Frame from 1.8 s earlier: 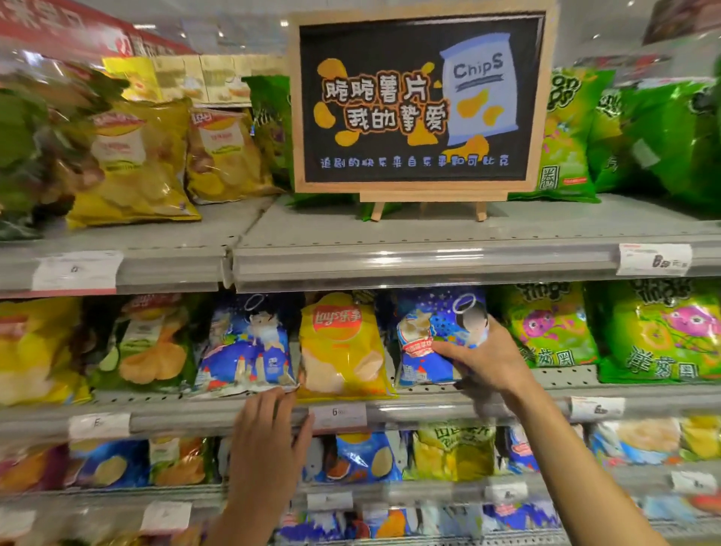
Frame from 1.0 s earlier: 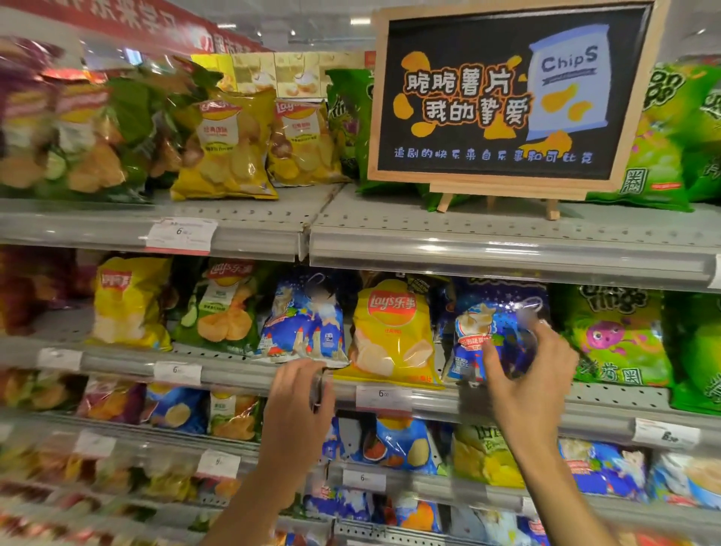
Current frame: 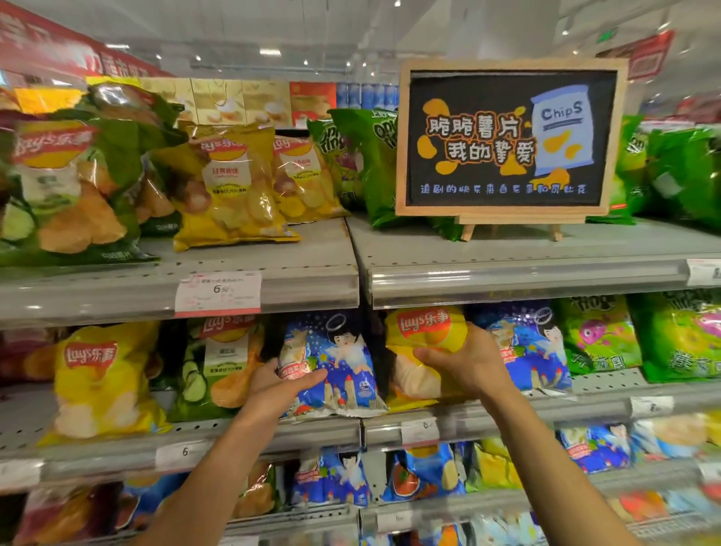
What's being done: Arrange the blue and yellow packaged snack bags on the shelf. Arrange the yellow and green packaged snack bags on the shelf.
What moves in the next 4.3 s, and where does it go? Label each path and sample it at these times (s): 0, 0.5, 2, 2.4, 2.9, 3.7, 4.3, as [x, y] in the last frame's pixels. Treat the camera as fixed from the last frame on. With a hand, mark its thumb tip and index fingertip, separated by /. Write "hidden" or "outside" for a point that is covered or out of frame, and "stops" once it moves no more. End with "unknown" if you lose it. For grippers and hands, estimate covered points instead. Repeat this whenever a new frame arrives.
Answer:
blue cartoon chip bag: [329, 362] [401, 349] [451, 355] stops
yellow Lay's chip bag: [426, 355] [545, 392] [336, 357] [325, 370] [325, 366] [342, 365] [342, 365]
yellow Lay's chip bag: [104, 381] [104, 381] [104, 381] [104, 381] [104, 381] [122, 379] [80, 381]
green cucumber Lay's chip bag: [222, 366] [222, 366] [222, 366] [222, 366] [222, 366] [232, 363] [197, 368]
left hand: [326, 378]/[305, 365] [400, 362]/[372, 348] [180, 476]/[191, 454] [179, 478]/[199, 448] [186, 447]/[190, 437] [122, 395]/[116, 371] [63, 392]/[67, 375]
right hand: [414, 352]/[433, 337] [533, 400]/[548, 386] [317, 363]/[348, 337] [306, 375]/[335, 353] [323, 385]/[363, 354] [204, 360]/[247, 351] [179, 370]/[204, 354]

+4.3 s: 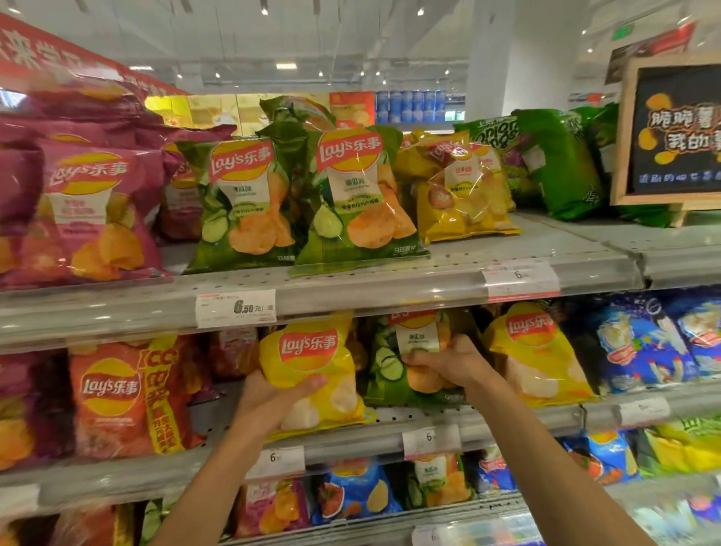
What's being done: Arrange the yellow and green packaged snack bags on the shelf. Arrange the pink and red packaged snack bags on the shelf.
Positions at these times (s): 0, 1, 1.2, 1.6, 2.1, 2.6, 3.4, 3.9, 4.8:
yellow Lay's chip bag: [313, 374] [429, 359] [410, 353] [441, 354] stops
green cucumber Lay's chip bag: [415, 358] [534, 393] [482, 391] [359, 373] [324, 370] [327, 371] [317, 367] stops
pink tomato Lay's chip bag: [25, 411] [25, 411] [25, 411] [25, 411] [25, 411] [25, 411] [25, 411] [20, 409] [157, 390]
red Lay's chip bag: [130, 396] [130, 396] [130, 396] [130, 396] [130, 396] [130, 396] [130, 396] [132, 397] [253, 422]
left hand: [323, 381]/[308, 367] [439, 356]/[431, 357] [404, 367]/[396, 366] [266, 455]/[261, 445] [246, 449]/[255, 431] [245, 458]/[254, 434] outside [4, 424]/outside [127, 417]/[128, 375]
right hand: [403, 360]/[415, 345] [527, 434]/[538, 397] [478, 432]/[491, 390] [345, 398]/[370, 365] [312, 394]/[336, 365] [309, 392]/[344, 371] [109, 417]/[189, 363] [71, 422]/[168, 365] [197, 453]/[271, 416]

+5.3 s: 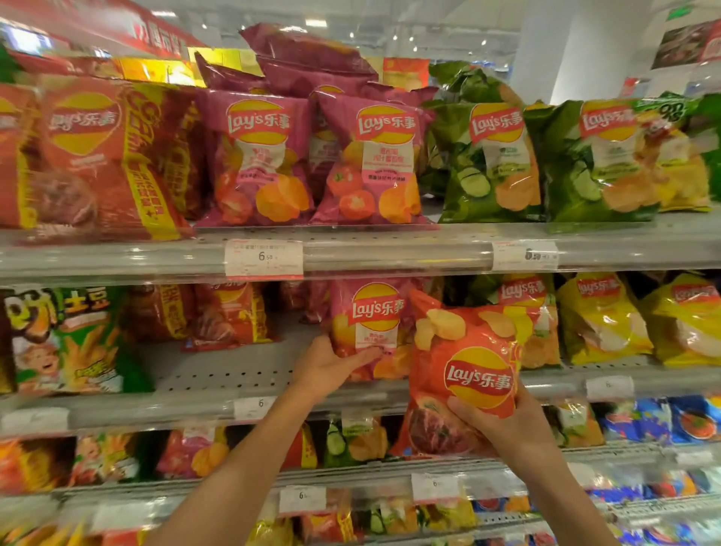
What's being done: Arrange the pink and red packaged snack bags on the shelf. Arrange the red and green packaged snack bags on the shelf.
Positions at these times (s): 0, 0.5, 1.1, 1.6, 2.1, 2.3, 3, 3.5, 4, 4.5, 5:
red Lay's chip bag: [465, 377] [349, 382] [263, 331] [252, 334] [239, 331] [248, 331] stops
red Lay's chip bag: outside outside outside outside outside outside outside outside [17, 339] [3, 346] outside
green potato stick snack bag: [73, 340] [73, 340] [73, 340] [73, 340] [73, 340] [73, 340] [81, 341] [113, 337] [162, 371] [132, 392] outside
left hand: [384, 349]/[365, 340] [217, 407]/[207, 395] [162, 439]/[159, 426] [166, 434]/[169, 417] [81, 436]/[88, 421] outside outside outside [43, 351]/[34, 322] [35, 368]/[37, 338] outside
right hand: [450, 406]/[477, 368] [312, 416]/[363, 367] [224, 333]/[274, 312] [194, 343]/[265, 319] [212, 349]/[240, 324] [132, 360]/[155, 333] [3, 364]/[106, 320] [52, 350]/[135, 317] [91, 403]/[182, 374] [57, 432]/[152, 391] outside

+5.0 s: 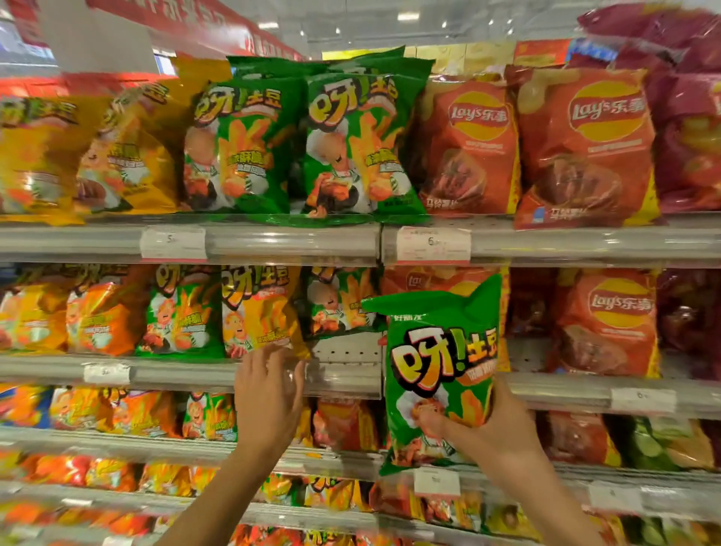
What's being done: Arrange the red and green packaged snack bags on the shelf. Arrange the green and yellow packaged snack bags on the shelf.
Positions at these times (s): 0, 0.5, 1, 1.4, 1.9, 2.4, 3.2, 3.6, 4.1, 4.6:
green potato stick snack bag: [439, 374] [352, 327] [347, 313] [359, 316] [357, 312] [369, 318] stops
green potato stick snack bag: [180, 312] [180, 312] [180, 312] [180, 312] [180, 312] [184, 313] [191, 315] [190, 315] [217, 315] [257, 317]
yellow potato stick snack bag: [263, 313] [263, 313] [263, 313] [263, 313] [263, 313] [260, 314] [255, 310] [260, 317] [285, 336] [318, 354]
left hand: [299, 362]/[287, 360] [235, 364]/[223, 369] [236, 359]/[222, 371] [235, 359]/[221, 371] [219, 378]/[221, 362] [173, 318]/[151, 303] [181, 323]/[181, 311] [180, 318]/[181, 311] [208, 329]/[198, 303] [254, 330]/[239, 305]
right hand: [421, 421]/[452, 368] [321, 331]/[366, 313] [323, 310]/[354, 292] [328, 324]/[365, 299] [340, 315]/[393, 294] [222, 316]/[291, 288] [210, 305]/[270, 295] [221, 310]/[279, 311] [238, 343]/[296, 343] [266, 373]/[329, 361]

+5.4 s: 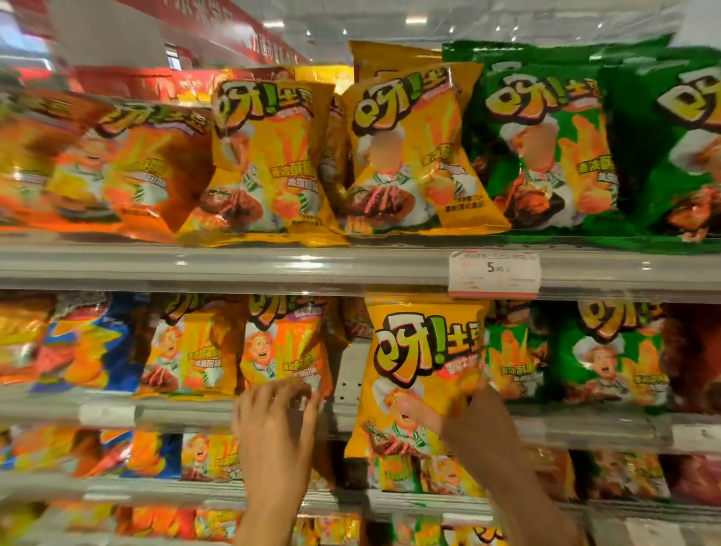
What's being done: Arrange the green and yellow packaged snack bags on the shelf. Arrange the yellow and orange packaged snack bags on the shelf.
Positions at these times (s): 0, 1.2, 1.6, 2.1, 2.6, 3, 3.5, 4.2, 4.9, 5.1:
yellow potato stick snack bag: [419, 375] [376, 352] [377, 350] [388, 350] stops
yellow potato stick snack bag: [191, 346] [191, 346] [191, 346] [191, 346] [191, 346] [191, 346] [197, 347] [159, 344] [195, 344] [217, 339]
orange potato stick snack bag: [285, 343] [285, 343] [285, 343] [285, 343] [285, 343] [282, 345] [285, 345] [276, 343] [243, 378] [258, 392]
left hand: [317, 397]/[310, 392] [296, 402]/[289, 406] [297, 406]/[288, 405] [196, 395]/[191, 389] [163, 351]/[143, 334] [180, 352]/[179, 327] [190, 354]/[187, 328] [151, 348]/[144, 326] [196, 352]/[180, 320] [227, 355]/[208, 317]
right hand: [400, 402]/[451, 393] [353, 359]/[384, 379] [364, 367]/[389, 360] [380, 375]/[405, 363] [253, 353]/[287, 349] [244, 356]/[287, 341] [257, 353]/[283, 348] [246, 347]/[289, 337] [207, 399]/[257, 365] [224, 422]/[280, 372]

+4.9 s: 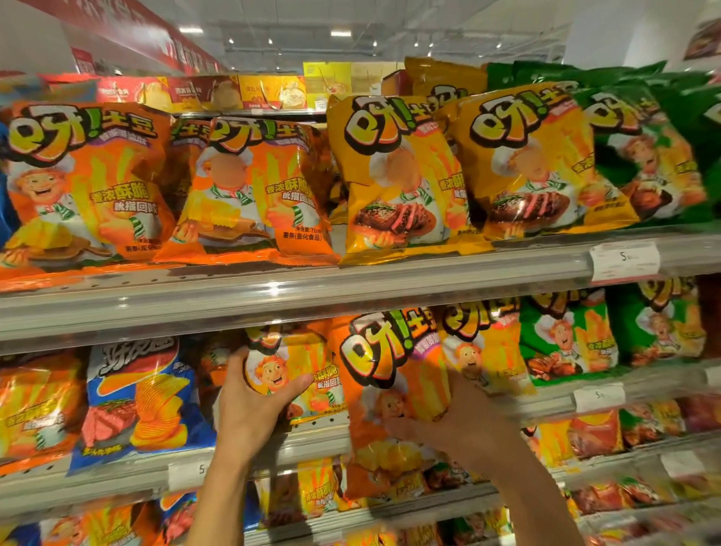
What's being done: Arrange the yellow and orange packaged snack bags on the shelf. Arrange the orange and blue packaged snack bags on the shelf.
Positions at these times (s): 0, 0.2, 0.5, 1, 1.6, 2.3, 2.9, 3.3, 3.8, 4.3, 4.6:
yellow potato stick snack bag: [293, 374] [322, 364] [373, 361] [389, 359] [386, 360] stops
orange potato stick snack bag: [392, 396] [418, 407] [496, 386] [526, 383] [346, 410] [258, 378] [273, 379] [263, 378] [278, 376] stops
blue ridged chip bag: [141, 403] [141, 403] [141, 403] [141, 403] [141, 403] [141, 403] [141, 403] [141, 403] [141, 403] [142, 398] [158, 395]
left hand: [312, 381]/[264, 351] [349, 377]/[304, 343] [395, 373]/[346, 343] [404, 373]/[370, 345] [197, 438]/[190, 437] [165, 464]/[154, 463] [158, 460]/[155, 461] [141, 470]/[131, 468] outside outside outside
right hand: [384, 423]/[397, 381] [414, 442]/[431, 383] [486, 426]/[504, 373] [508, 428]/[536, 386] [295, 471]/[357, 415] [217, 397]/[278, 371] [256, 406]/[282, 369] [240, 405]/[278, 388] [155, 407]/[204, 379] [62, 413]/[166, 366] [94, 411]/[172, 372]

